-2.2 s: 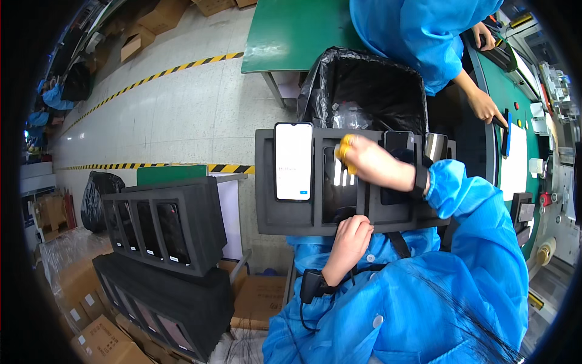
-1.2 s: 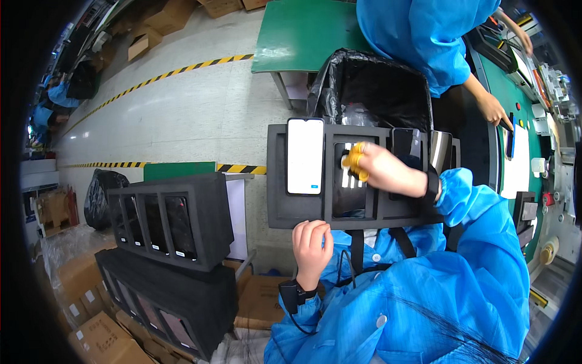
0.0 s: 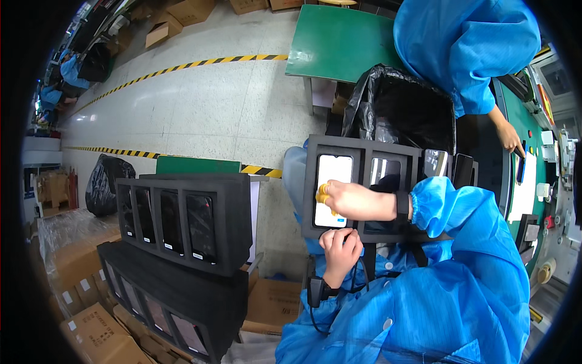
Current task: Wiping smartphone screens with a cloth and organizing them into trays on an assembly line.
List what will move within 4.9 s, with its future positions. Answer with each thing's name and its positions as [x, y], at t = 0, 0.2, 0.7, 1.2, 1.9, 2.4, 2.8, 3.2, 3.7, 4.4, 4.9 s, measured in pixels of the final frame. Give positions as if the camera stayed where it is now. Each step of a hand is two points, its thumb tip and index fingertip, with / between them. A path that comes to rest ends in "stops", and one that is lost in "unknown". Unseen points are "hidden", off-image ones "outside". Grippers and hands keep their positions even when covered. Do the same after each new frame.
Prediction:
small white wiping cloth: [322, 195] [321, 151] [477, 193] [468, 219] [458, 331] [458, 326] [470, 333] [497, 263] [494, 251] [453, 226] [441, 198]
black foam tray with one lit and three dark phones: [398, 191] [396, 192] [409, 190] [433, 201] [490, 280] [490, 273] [496, 275] [503, 279] [504, 276] [503, 265] [503, 265]
black foam tray for four dark phones: hidden hidden hidden hidden [446, 223] [446, 223] [446, 223] [446, 223] [446, 223] [428, 196] [397, 189]
black smartphone: hidden hidden hidden hidden hidden hidden hidden hidden hidden [429, 194] [411, 190]
left hand: [356, 237]/[356, 232] [356, 239]/[355, 235] [300, 205]/[293, 187] [297, 197]/[293, 174] [502, 206]/[507, 200] [505, 207]/[509, 199] [506, 208]/[511, 201] [490, 240]/[496, 237] [487, 238]/[493, 232] [417, 220]/[421, 205] [407, 198]/[389, 178]
right hand: [331, 203]/[328, 195] [333, 163]/[329, 156] [483, 191]/[481, 185] [473, 218]/[472, 211] [460, 334]/[463, 332] [459, 330]/[462, 328] [473, 333]/[475, 331] [493, 267]/[497, 263] [488, 258]/[491, 253] [455, 227]/[456, 223] [445, 199]/[446, 191]

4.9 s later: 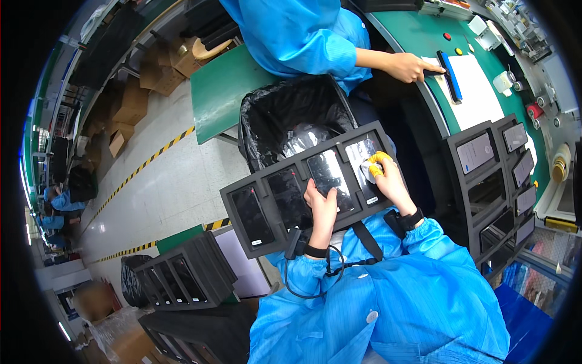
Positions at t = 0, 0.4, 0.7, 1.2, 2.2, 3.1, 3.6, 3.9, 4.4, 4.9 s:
small white wiping cloth: [368, 170] [368, 175] [371, 161] [359, 159] [366, 147] [322, 173] hidden hidden hidden hidden
black foam tray for four dark phones: [309, 189] [314, 186] [311, 189] [313, 193] [317, 188] [304, 197] [295, 201] [290, 202] [301, 199] [310, 194]
black smartphone: [329, 181] [334, 179] [327, 167] stops
black smartphone: [366, 168] [366, 168] [366, 168] [369, 152] [364, 150] stops
black smartphone: [289, 199] [289, 199] [289, 199] [290, 199] [288, 181] stops
black smartphone: [252, 217] [252, 217] [252, 217] [252, 217] [251, 214] [254, 198] [253, 199] stops
clear protective film: [252, 217] [252, 217] [252, 217] [252, 217] [251, 214] [254, 198] [254, 198] [264, 261] hidden hidden
clear protective film: [289, 199] [289, 199] [289, 199] [290, 199] [282, 184] [282, 184] [282, 184] [282, 184] [293, 166] [295, 211]
clear protective film: [366, 168] [366, 168] [366, 168] [369, 152] [365, 150] [360, 151] stops
left hand: [332, 189]/[309, 180] [334, 188]/[328, 183] [327, 173]/[319, 166] [293, 201]/[270, 193] [267, 201]/[239, 202] [256, 212]/[234, 210] [266, 224]/[241, 221] [253, 236]/[234, 227] [306, 220]/[304, 208] [305, 222]/[300, 211]
right hand: [372, 169]/[371, 161] [372, 169]/[370, 165] [377, 157]/[374, 154] [363, 159]/[363, 150] [372, 144]/[371, 135] [314, 158]/[306, 167] [259, 173]/[259, 167] [286, 281]/[282, 273] [305, 150]/[304, 143] [309, 229]/[309, 222]

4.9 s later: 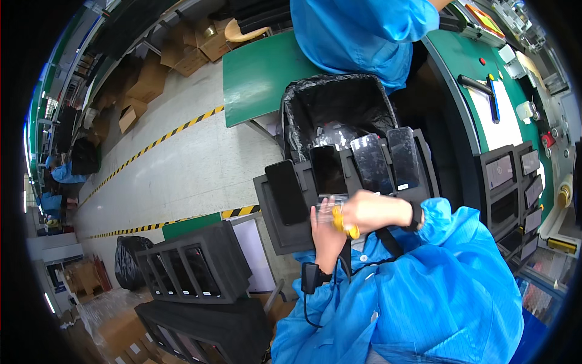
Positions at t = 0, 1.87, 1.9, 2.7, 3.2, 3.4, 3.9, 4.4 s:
small white wiping cloth: hidden hidden hidden [459, 213] [434, 212] [424, 211] [401, 221] [416, 194]
black foam tray for four dark phones: [350, 193] [353, 194] [353, 193] [372, 192] [372, 192] [372, 192] [372, 192] [359, 186]
clear protective film: [404, 159] [394, 150] [394, 151] [340, 109] [352, 119] hidden hidden hidden
left hand: [338, 222]/[335, 210] [407, 196]/[409, 176] [406, 196]/[409, 176] [344, 131]/[341, 128] [358, 127]/[361, 112] [401, 183]/[399, 172] [395, 219]/[393, 212] [387, 219]/[384, 213]
right hand: [349, 229]/[350, 221] [410, 136]/[411, 133] [410, 138]/[412, 134] [457, 201]/[455, 191] [447, 198]/[427, 194] [437, 199]/[418, 189] [408, 219]/[407, 192] [417, 197]/[418, 187]

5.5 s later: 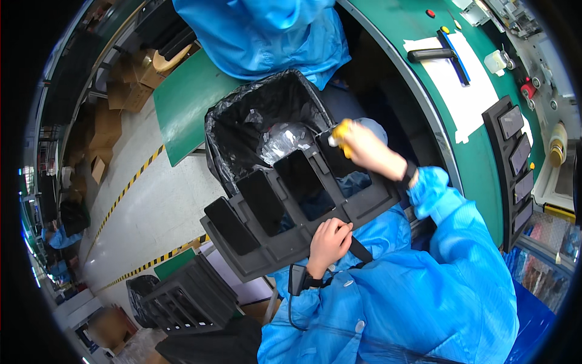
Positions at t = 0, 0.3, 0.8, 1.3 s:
small white wiping cloth: [334, 141] [351, 146] [352, 147] [353, 159]
right hand: [345, 146]/[337, 138] [360, 155]/[355, 145] [360, 151]/[357, 140] [360, 163]/[357, 154]

